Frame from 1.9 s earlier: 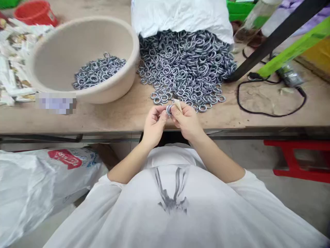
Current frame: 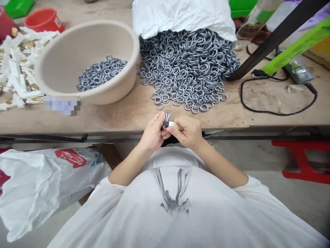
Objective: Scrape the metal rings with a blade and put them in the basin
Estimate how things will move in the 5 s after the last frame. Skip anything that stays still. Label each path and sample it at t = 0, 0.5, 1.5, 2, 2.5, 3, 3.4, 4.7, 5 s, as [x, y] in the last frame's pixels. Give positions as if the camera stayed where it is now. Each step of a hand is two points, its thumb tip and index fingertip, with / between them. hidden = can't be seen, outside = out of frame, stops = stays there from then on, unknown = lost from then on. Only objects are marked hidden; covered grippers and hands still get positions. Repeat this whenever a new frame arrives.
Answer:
small blade with cream handle: [170, 124] [174, 121] [172, 121] [170, 128] [175, 105] [162, 107] [176, 106] [172, 97] [158, 98]
bunch of metal rings: [167, 118] [167, 121] [165, 129] [165, 125] [162, 127] [144, 123] [166, 114] [156, 126] [146, 117]
left hand: [169, 113]/[165, 122] [171, 115]/[166, 122] [166, 113]/[164, 126] [166, 109]/[160, 127] [165, 113]/[160, 130] [147, 108]/[144, 114] [166, 110]/[165, 120] [160, 115]/[156, 127] [148, 111]/[150, 112]
right hand: [169, 125]/[175, 128] [165, 125]/[168, 118] [163, 128]/[166, 123] [168, 131]/[176, 136] [173, 106]/[176, 113] [164, 110]/[168, 106] [169, 109]/[170, 114] [166, 100]/[171, 109] [158, 101]/[161, 100]

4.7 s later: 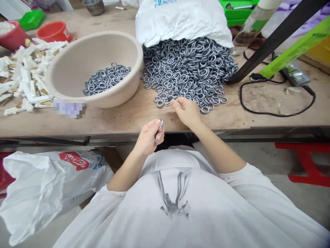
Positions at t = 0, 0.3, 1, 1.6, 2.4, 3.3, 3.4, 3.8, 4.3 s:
small blade with cream handle: [174, 100] [161, 102] [173, 113] [168, 121] [171, 118] [170, 124] [171, 110] [159, 102] [174, 102]
bunch of metal rings: [159, 128] [150, 120] [163, 119] [161, 122] [161, 125] [164, 130] [171, 139] [152, 126] [162, 122]
left hand: [163, 117]/[159, 129] [152, 113]/[154, 114] [163, 109]/[164, 120] [162, 110]/[160, 121] [161, 115]/[161, 129] [168, 123]/[165, 135] [171, 126]/[167, 141] [152, 116]/[152, 123] [168, 113]/[158, 119]
right hand: [168, 103]/[173, 112] [161, 104]/[163, 103] [166, 114]/[169, 117] [164, 124]/[171, 130] [169, 120]/[170, 127] [168, 123]/[176, 132] [172, 112]/[181, 122] [160, 105]/[162, 102] [170, 107]/[169, 116]

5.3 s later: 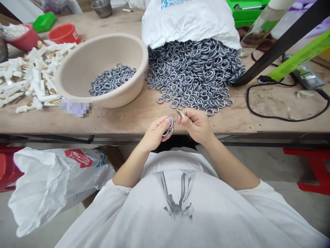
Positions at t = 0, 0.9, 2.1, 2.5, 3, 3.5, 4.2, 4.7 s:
small blade with cream handle: [179, 114] hidden [182, 115] [183, 118] [185, 116] [173, 126] [160, 114] [173, 112]
bunch of metal rings: [168, 127] [92, 50] hidden hidden hidden hidden hidden hidden
bunch of metal rings: hidden hidden hidden [174, 124] [172, 124] [171, 122] [140, 116] [166, 120]
left hand: [171, 119]/[169, 129] [89, 56]/[94, 47] [181, 114]/[177, 120] [172, 113]/[172, 130] [170, 112]/[168, 133] [168, 109]/[166, 130] [131, 109]/[143, 107] [165, 116]/[165, 123]
right hand: [178, 116]/[179, 124] [188, 106]/[193, 120] [180, 122]/[174, 114] [177, 121]/[172, 121] [179, 119]/[176, 123] [171, 128]/[181, 134] [164, 115]/[163, 115] [165, 112]/[167, 119]

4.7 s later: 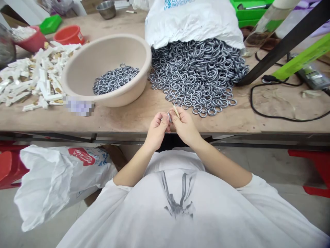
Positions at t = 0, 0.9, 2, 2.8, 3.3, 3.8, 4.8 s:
small blade with cream handle: [176, 111] [169, 126] [175, 98] [178, 107] [175, 117] [171, 122] [170, 97]
bunch of metal rings: [169, 118] [165, 123] [163, 124] [168, 116] [166, 129] [165, 122] [158, 124]
left hand: [168, 114]/[168, 122] [165, 108]/[163, 127] [165, 115]/[165, 127] [167, 111]/[169, 119] [170, 115]/[169, 126] [166, 112]/[164, 124] [160, 115]/[162, 116]
right hand: [168, 111]/[170, 118] [166, 130]/[176, 133] [172, 99]/[176, 103] [167, 109]/[171, 115] [166, 121]/[167, 117] [168, 125]/[177, 129] [171, 100]/[173, 99]

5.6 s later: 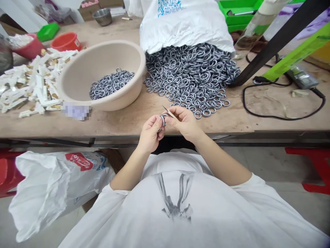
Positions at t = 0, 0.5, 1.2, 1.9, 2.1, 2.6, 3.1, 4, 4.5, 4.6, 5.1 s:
small blade with cream handle: [171, 114] [173, 117] [178, 114] [173, 117] [173, 118] [172, 118] [172, 120] [170, 120] [169, 120] [169, 120] [171, 119]
right hand: [164, 119]/[164, 115] [165, 117]/[162, 120] [170, 115]/[166, 121] [165, 120]/[167, 121] [164, 120]/[167, 121] [164, 121]/[166, 123] stops

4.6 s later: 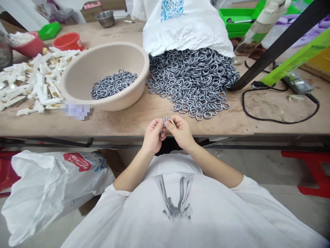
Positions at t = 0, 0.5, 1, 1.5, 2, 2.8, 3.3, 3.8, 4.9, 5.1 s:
small blade with cream handle: [172, 121] [174, 120] [177, 120] [177, 117] stops
right hand: [164, 123]/[167, 125] [167, 122]/[169, 125] [170, 122]/[169, 127] [171, 122]/[170, 126] [172, 122]/[171, 126] [170, 123]/[171, 126] stops

